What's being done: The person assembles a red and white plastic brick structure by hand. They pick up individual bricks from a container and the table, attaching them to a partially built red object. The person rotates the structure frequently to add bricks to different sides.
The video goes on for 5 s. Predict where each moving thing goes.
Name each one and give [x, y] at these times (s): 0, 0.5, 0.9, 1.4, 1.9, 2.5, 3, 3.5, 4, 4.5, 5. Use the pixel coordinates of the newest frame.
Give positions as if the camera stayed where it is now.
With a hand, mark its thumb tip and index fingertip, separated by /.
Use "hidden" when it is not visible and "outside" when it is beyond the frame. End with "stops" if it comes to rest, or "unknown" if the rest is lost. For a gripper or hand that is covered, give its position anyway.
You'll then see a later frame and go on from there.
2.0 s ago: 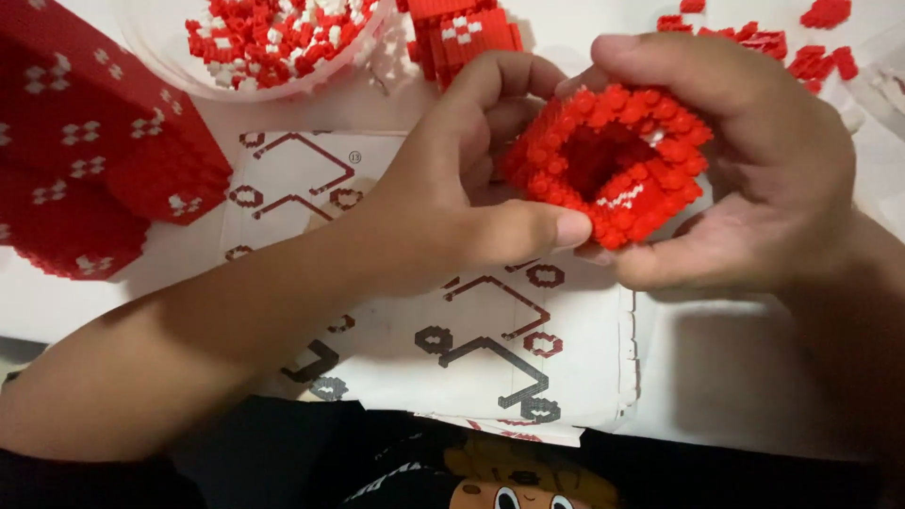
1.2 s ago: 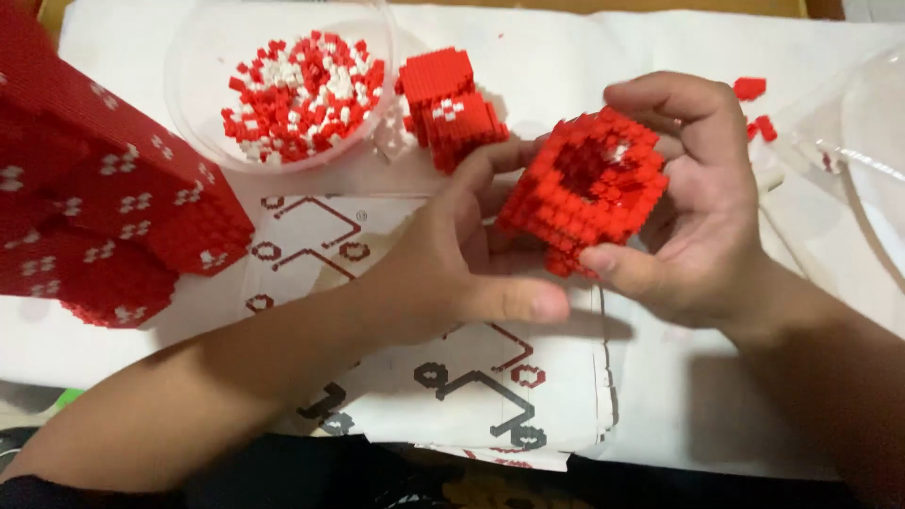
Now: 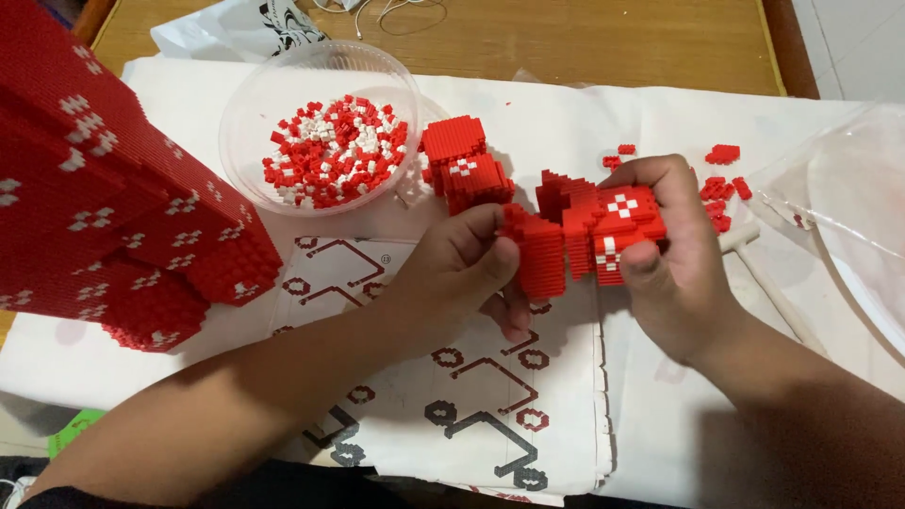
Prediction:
hollow red brick structure with white flower pattern: [608, 226] [594, 236] [584, 238] [580, 241] [585, 251] [630, 236] [597, 262] [590, 252] [601, 267] [605, 250] [593, 289]
left hand: [514, 249]/[538, 251] [514, 236]/[536, 202] [517, 240]/[545, 185] [517, 251]/[542, 172] [522, 286]/[556, 194] [546, 239]/[558, 165] [594, 321]/[569, 203] [582, 312]/[573, 192] [585, 321]/[579, 212] [590, 304]/[578, 195] [597, 326]/[583, 244]
right hand: [639, 257]/[612, 187] [629, 223]/[588, 191] [629, 224]/[583, 190] [622, 250]/[588, 186] [625, 284]/[609, 195] [650, 282]/[668, 185] [598, 305]/[631, 217] [586, 308]/[608, 206] [589, 332]/[625, 207] [578, 298]/[623, 191] [569, 333]/[584, 238]

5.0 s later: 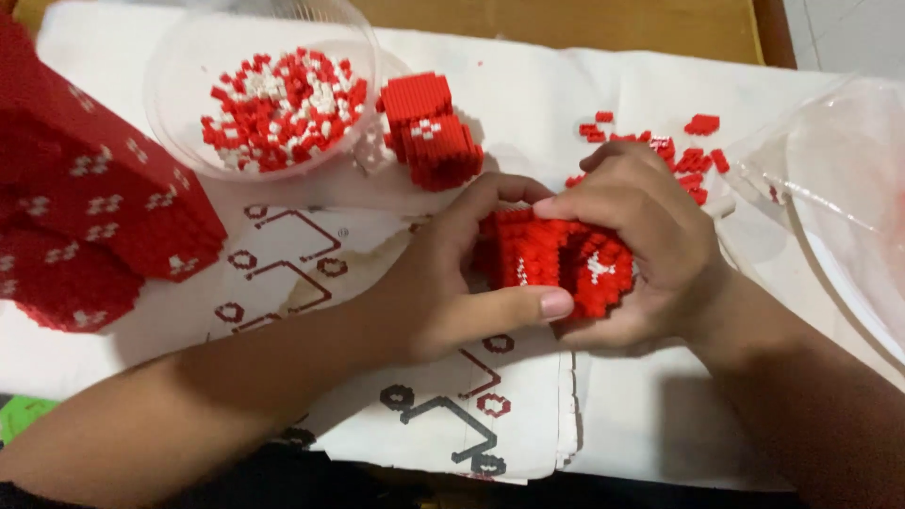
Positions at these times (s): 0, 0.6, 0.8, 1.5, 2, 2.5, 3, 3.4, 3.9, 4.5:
hollow red brick structure with white flower pattern: [560, 263] [541, 195] [534, 208] [524, 186] [527, 262] [535, 220] [553, 241] [556, 253] [551, 280] [559, 313]
clear plastic bowl of red and white bricks: [266, 85] [266, 85] [266, 85] [266, 85] [266, 85] [266, 85] [266, 85] [266, 85] [254, 80] [614, 27]
ring-shaped red brick fragment: hidden [609, 226] [613, 226] [629, 215] [642, 206] [642, 206] hidden hidden hidden hidden
left hand: [560, 302]/[551, 214] [525, 222]/[535, 160] [510, 206]/[533, 165] [465, 188]/[507, 133] [500, 242]/[547, 221] [523, 229]/[542, 199] [543, 254]/[564, 223] [545, 320]/[583, 234] [536, 363]/[583, 254] [532, 388]/[587, 298]
right hand: [535, 310]/[552, 208] [560, 261]/[551, 180] [564, 242]/[563, 205] [531, 240]/[537, 229] [674, 155]/[657, 151] [597, 275]/[575, 133] [624, 275]/[571, 143] [484, 107]/[471, 80] [328, 78]/[345, 74] [653, 124]/[656, 139]

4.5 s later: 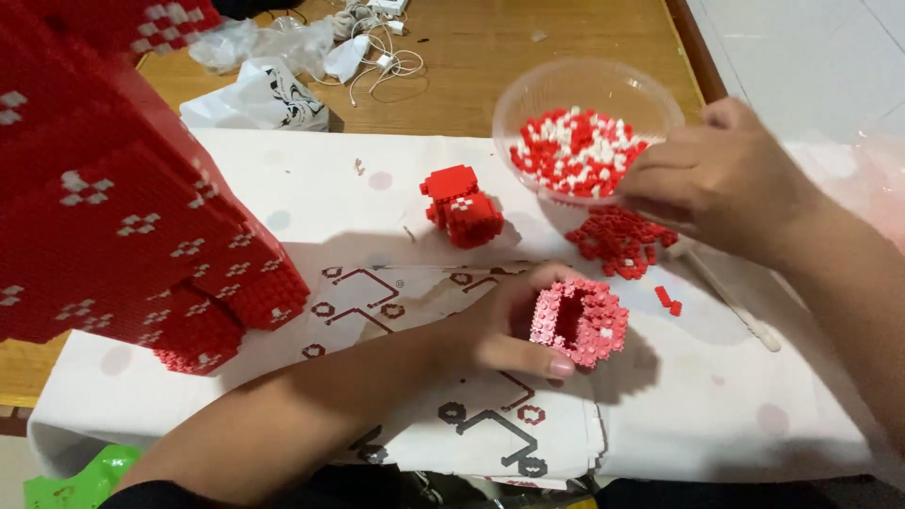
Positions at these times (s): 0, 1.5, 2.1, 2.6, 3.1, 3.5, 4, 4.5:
hollow red brick structure with white flower pattern: [578, 321] [559, 267] [570, 285] stops
clear plastic bowl of red and white bricks: [588, 133] [514, 171] stops
left hand: [567, 376]/[597, 310] [562, 311]/[564, 235] [563, 312]/[571, 252] [571, 303]/[573, 255] [552, 282]/[572, 259] [560, 307]/[572, 262] [570, 313]/[578, 259] [572, 312]/[581, 261]
right hand: [625, 190]/[629, 200] [502, 182]/[511, 175] [577, 210]/[575, 200] [578, 261]/[572, 250] [570, 282]/[565, 268] [567, 286]/[563, 261] [575, 283]/[578, 266] [572, 285]/[577, 267]

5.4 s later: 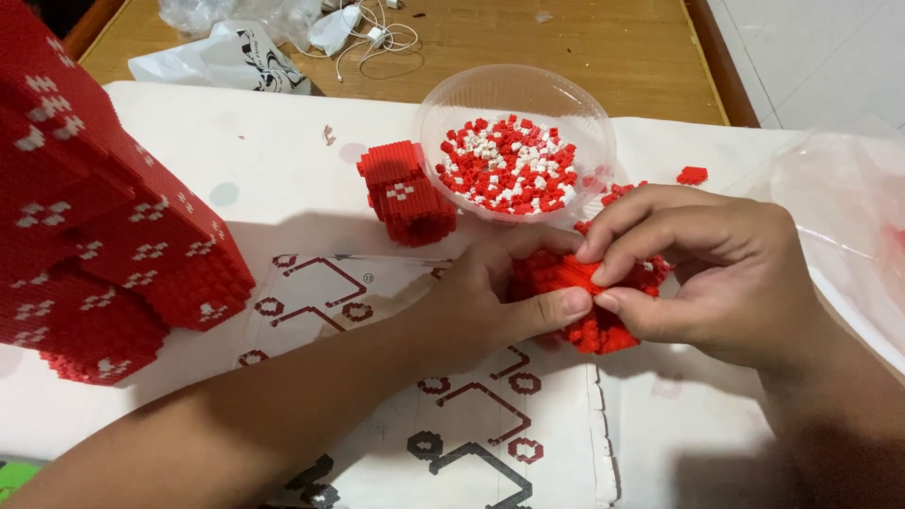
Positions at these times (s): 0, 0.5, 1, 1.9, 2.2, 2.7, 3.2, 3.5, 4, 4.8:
hollow red brick structure with white flower pattern: [583, 297] [586, 296] [583, 295] [595, 298] [590, 305] [606, 266] [591, 284] [585, 291] [579, 290] [642, 242]
left hand: [586, 302]/[601, 265] [582, 299]/[594, 263] [582, 299]/[594, 260] [578, 317]/[591, 256] [581, 325]/[590, 249] [607, 366]/[567, 191] [604, 339]/[570, 195] [614, 355]/[587, 214] [605, 338]/[583, 211] [491, 206]/[571, 187]
right hand: [593, 294]/[599, 283] [606, 287]/[599, 277] [592, 292]/[604, 279] [608, 301]/[574, 262] [605, 302]/[586, 268] [638, 254]/[632, 220] [623, 269]/[610, 236] [618, 272]/[599, 239] [607, 270]/[590, 251] [697, 188]/[640, 188]

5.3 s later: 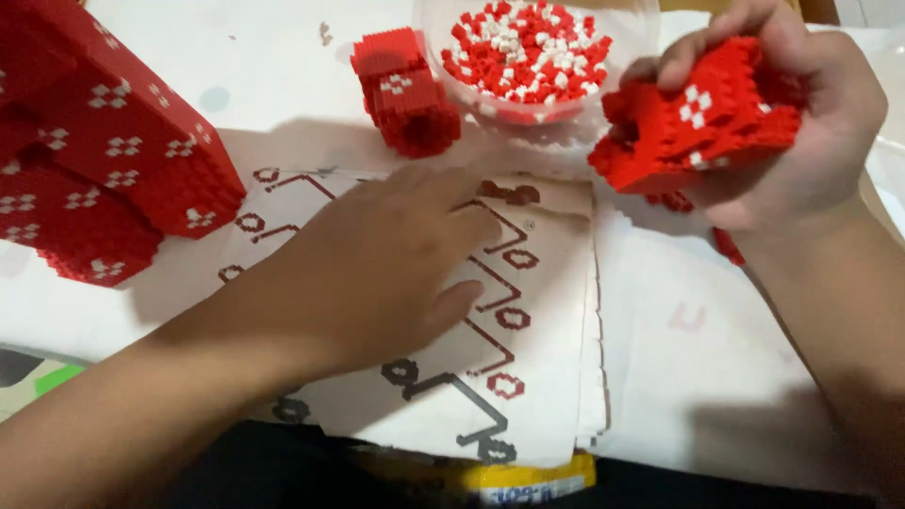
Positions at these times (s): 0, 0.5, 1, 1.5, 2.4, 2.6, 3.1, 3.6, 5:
hollow red brick structure with white flower pattern: [696, 122] [708, 122] [702, 147] [654, 173] [637, 146] [639, 140] [624, 138] [637, 148] [596, 119]
left hand: [476, 292]/[490, 244] [496, 326]/[493, 231] [651, 184]/[661, 108] [617, 218]/[624, 32] [636, 235]/[640, 66] [639, 250]/[627, 51] [625, 237]/[614, 39] [636, 257]/[631, 43] [579, 198]/[590, 45]
right hand: [776, 34]/[720, 41] [786, 37]/[724, 43] [773, 75]/[728, 71] [796, 131]/[734, 114] [691, 161]/[670, 58] [693, 194]/[658, 42] [658, 202]/[614, 39] [663, 217]/[619, 71] [665, 107]/[658, 95]

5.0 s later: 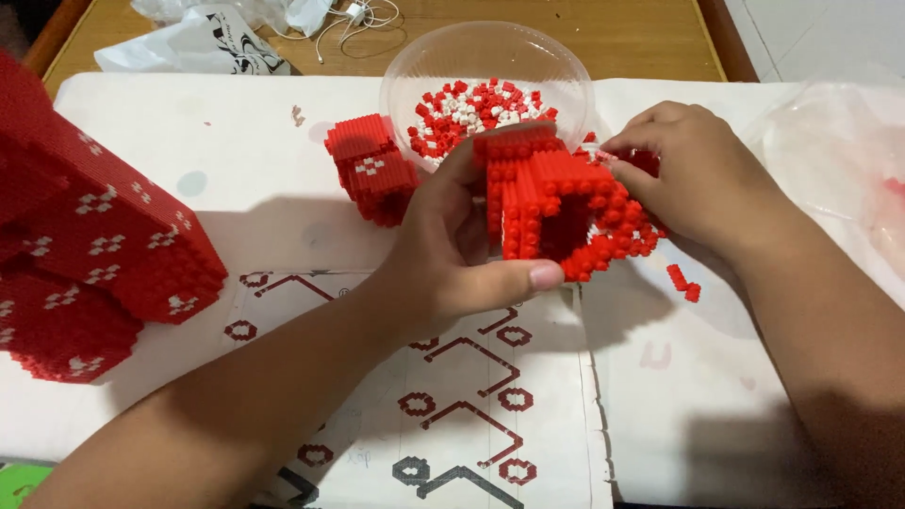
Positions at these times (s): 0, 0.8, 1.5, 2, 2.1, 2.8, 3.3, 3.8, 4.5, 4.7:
hollow red brick structure with white flower pattern: [559, 202] [570, 212] [542, 218] [532, 222] [535, 221] [547, 231] stops
small flat red brick piece: [641, 163] [668, 203] [599, 231] [591, 235] [586, 235] [586, 216] [583, 211] [582, 218] stops
left hand: [553, 273]/[546, 138] [576, 291]/[549, 149] [580, 259]/[537, 160] [560, 247]/[533, 168] [561, 249]/[536, 171] [495, 245]/[543, 178] [504, 236]/[547, 182] [509, 233]/[549, 186] [518, 233]/[549, 190] [520, 231]/[551, 188]
right hand: [615, 166]/[608, 155] [699, 210]/[658, 173] [617, 248]/[589, 186] [602, 265]/[601, 221] [602, 258]/[610, 230] [606, 228]/[609, 209] [600, 214]/[610, 204] [598, 218]/[608, 208] [598, 225]/[615, 212] [600, 226]/[615, 211]

